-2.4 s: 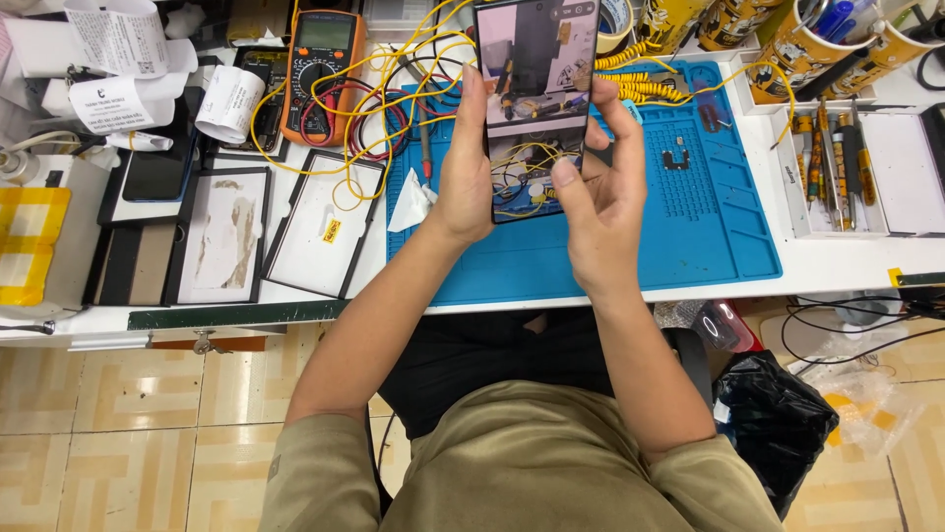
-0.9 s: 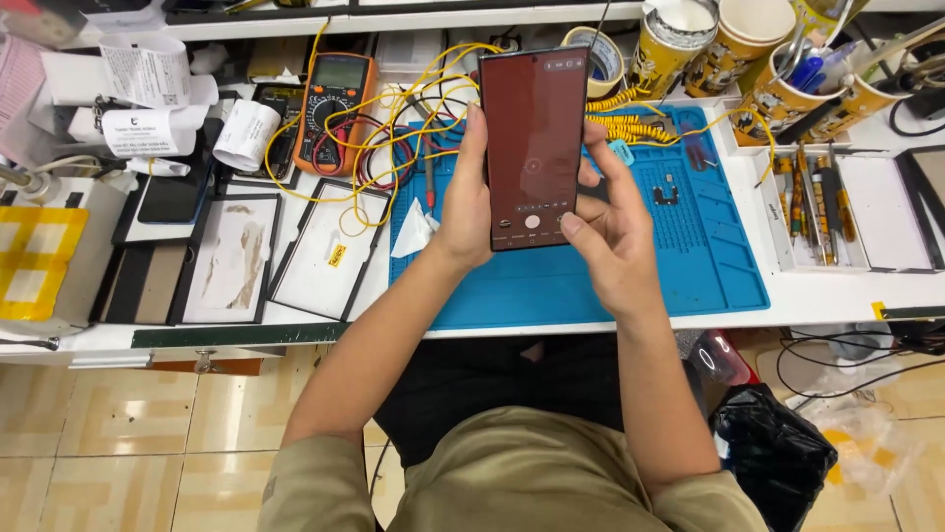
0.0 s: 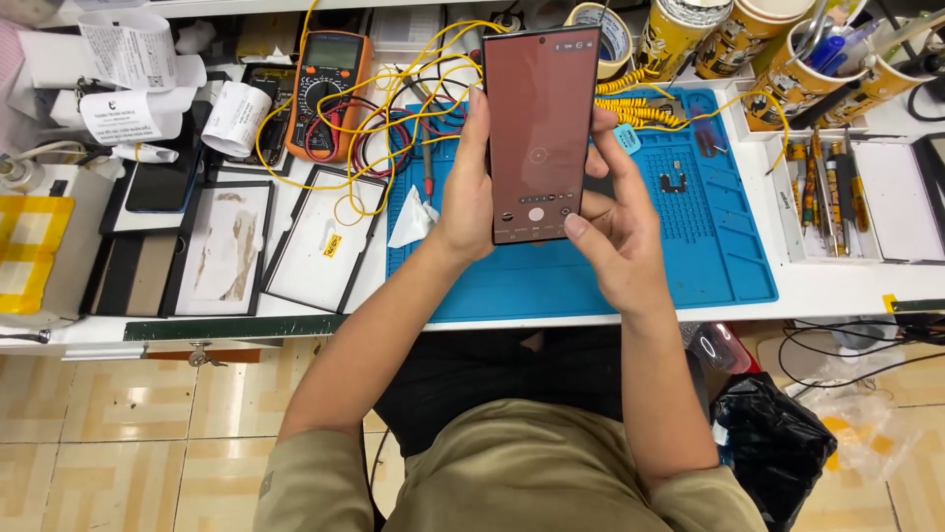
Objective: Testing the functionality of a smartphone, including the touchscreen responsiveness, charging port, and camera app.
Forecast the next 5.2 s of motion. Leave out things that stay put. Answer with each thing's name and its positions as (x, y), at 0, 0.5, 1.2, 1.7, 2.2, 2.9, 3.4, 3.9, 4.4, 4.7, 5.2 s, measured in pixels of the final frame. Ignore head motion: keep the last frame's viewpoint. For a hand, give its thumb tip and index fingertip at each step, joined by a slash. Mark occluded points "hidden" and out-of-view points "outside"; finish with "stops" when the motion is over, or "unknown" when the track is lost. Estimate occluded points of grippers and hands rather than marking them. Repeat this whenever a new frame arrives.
black smartphone: (537, 139) (536, 140) (534, 136) (530, 135) (531, 134) (549, 150) (639, 515) (571, 288) (529, 150) (483, 67) (491, 90)
left hand: (477, 94)/(599, 106) (476, 100)/(549, 85) (474, 90)/(596, 101) (473, 90)/(579, 82) (461, 101)/(507, 69) (489, 103)/(609, 118) outside/(669, 499) outside/(645, 496) (430, 122)/(473, 91) (420, 18)/outside (427, 45)/(511, 28)
right hand: (570, 214)/(603, 127) (555, 219)/(601, 124) (619, 206)/(643, 144) (568, 268)/(572, 215) (549, 263)/(552, 218) (706, 238)/(696, 184) (689, 232)/(658, 180) (668, 226)/(643, 182) (674, 143)/(618, 88) (519, 133)/(550, 22) (505, 150)/(556, 43)

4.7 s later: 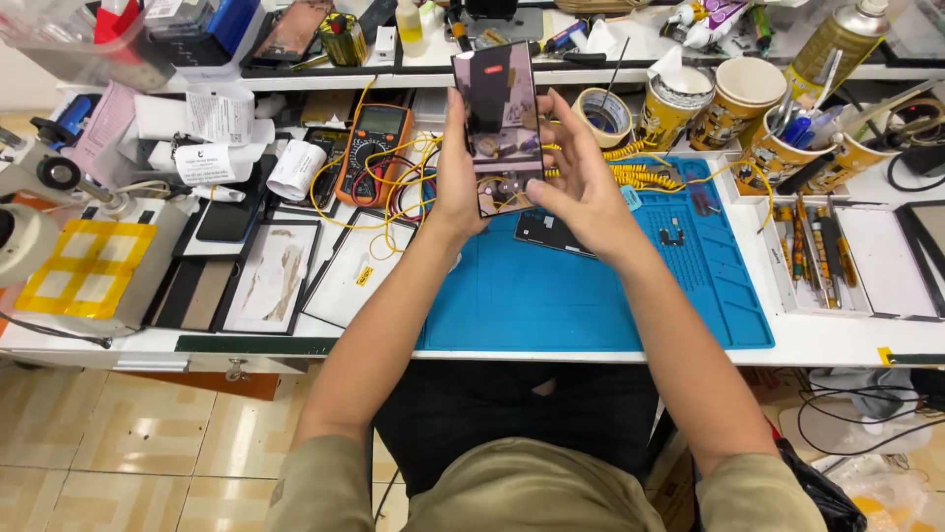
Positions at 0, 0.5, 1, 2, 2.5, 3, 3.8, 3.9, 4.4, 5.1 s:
black smartphone: (502, 130) (507, 147) stops
left hand: (455, 93)/(518, 79) (459, 112)/(524, 102) (457, 113)/(518, 101) (465, 113)/(533, 108) (464, 115)/(541, 113) (460, 115)/(516, 97) (455, 107)/(526, 101) (454, 107)/(530, 104) (459, 111)/(528, 106) (457, 107)/(541, 106)
right hand: (529, 179)/(555, 99) (517, 193)/(559, 113) (521, 191)/(557, 114) (528, 188)/(558, 117) (526, 190)/(559, 117) (522, 194)/(561, 117) (546, 182)/(555, 114) stops

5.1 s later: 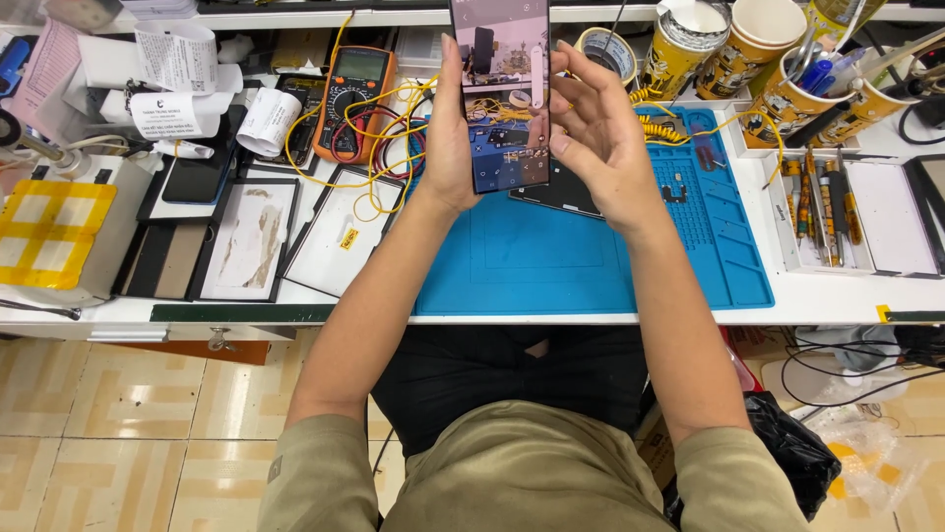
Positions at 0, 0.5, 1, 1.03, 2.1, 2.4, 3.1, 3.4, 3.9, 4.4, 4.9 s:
left hand: (450, 42)/(546, 41) (447, 42)/(554, 54) (453, 48)/(563, 58) (452, 47)/(563, 60) (453, 46)/(555, 53) (463, 45)/(559, 55) (467, 51)/(546, 53) (455, 48)/(558, 62) (455, 49)/(563, 66) (468, 58)/(542, 69) (470, 55)/(560, 60)
right hand: (552, 131)/(562, 53) (547, 142)/(564, 49) (527, 150)/(564, 57) (529, 149)/(564, 56) (539, 145)/(566, 57) (538, 142)/(568, 66) (545, 137)/(570, 75) (519, 161)/(561, 56) (534, 150)/(565, 58) (524, 144)/(569, 66) (553, 124)/(572, 71)

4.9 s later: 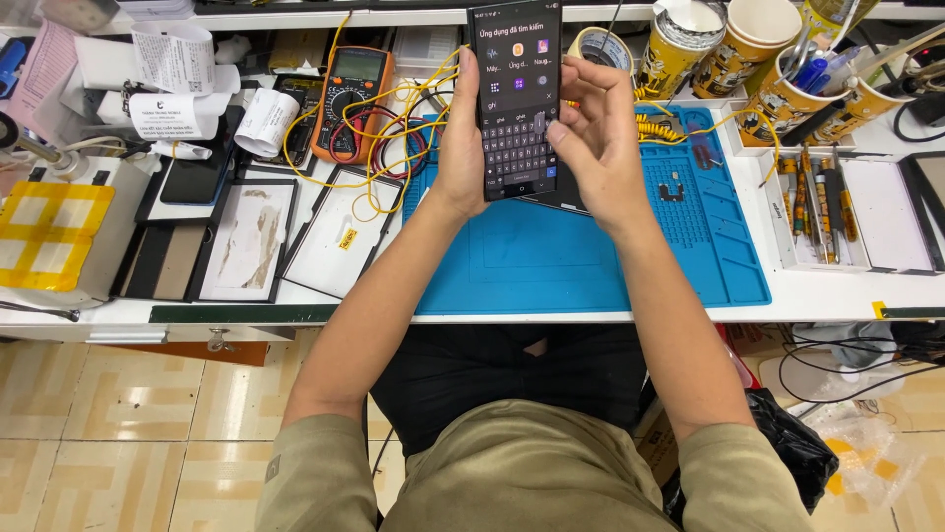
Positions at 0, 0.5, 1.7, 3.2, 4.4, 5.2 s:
left hand: (467, 54)/(557, 59) (481, 58)/(570, 66) (465, 53)/(572, 76) (470, 55)/(572, 59) (465, 52)/(569, 93) (469, 55)/(569, 58)
right hand: (551, 122)/(569, 69) (549, 141)/(555, 67) (516, 166)/(580, 35) (560, 132)/(595, 32) (567, 129)/(587, 36) (639, 81)/(643, 31)

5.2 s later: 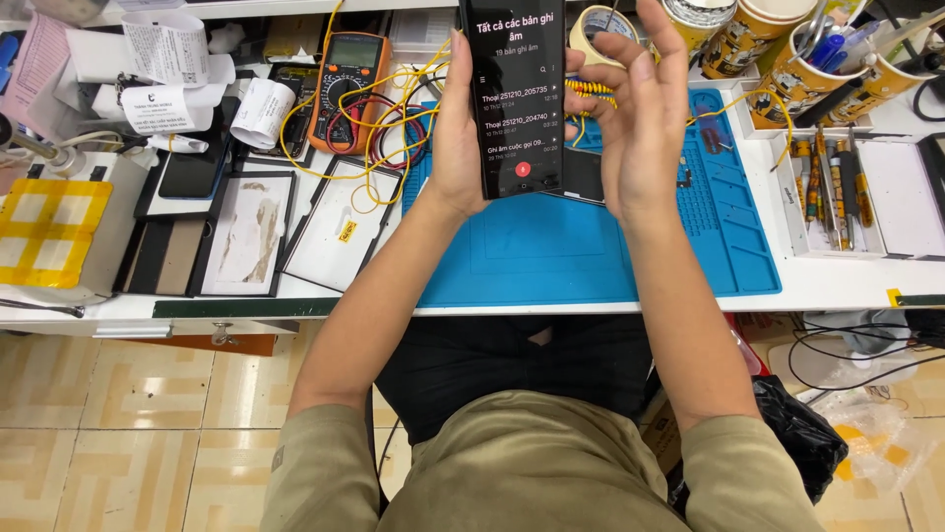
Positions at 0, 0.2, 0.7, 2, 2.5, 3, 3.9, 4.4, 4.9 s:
black smartphone: (515, 95) (524, 98) (590, 287) (489, 88) stops
left hand: (460, 38)/(566, 39) (462, 46)/(584, 52) (503, 214)/(524, 173) (430, 50)/(502, 50) (431, 48)/(506, 67) (430, 45)/(533, 51) (424, 45)/(497, 45) (423, 43)/(517, 53) (427, 46)/(541, 49)
right hand: (640, 62)/(645, 8) (682, 49)/(668, 13) (665, 58)/(652, 33) (495, 148)/(537, 46) (494, 146)/(535, 47) (534, 110)/(540, 44) (518, 141)/(532, 43) (519, 150)/(535, 39) (494, 156)/(532, 39)

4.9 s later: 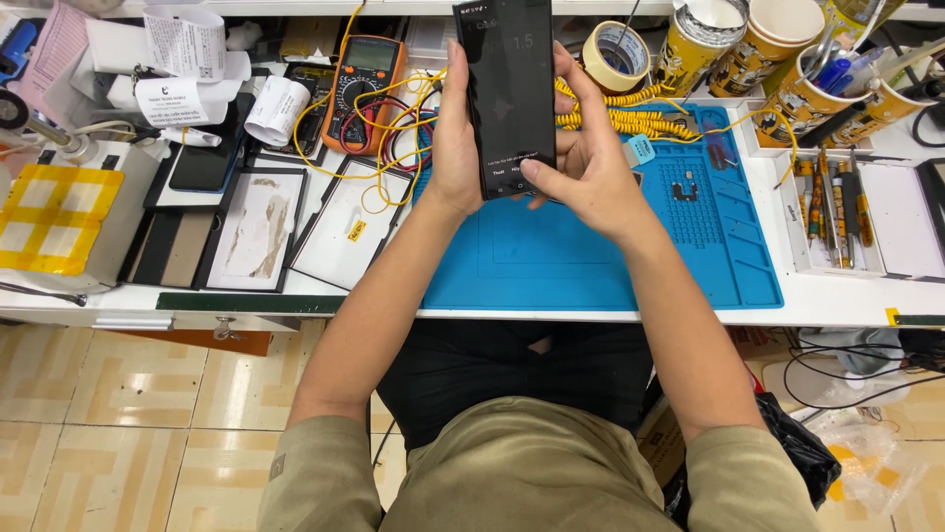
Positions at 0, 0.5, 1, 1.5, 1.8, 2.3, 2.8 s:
right hand: (517, 161)/(560, 49) (537, 145)/(562, 53) (528, 173)/(560, 50) (525, 158)/(559, 52) (593, 98)/(582, 56) (632, 96)/(608, 53) (647, 88)/(608, 50)

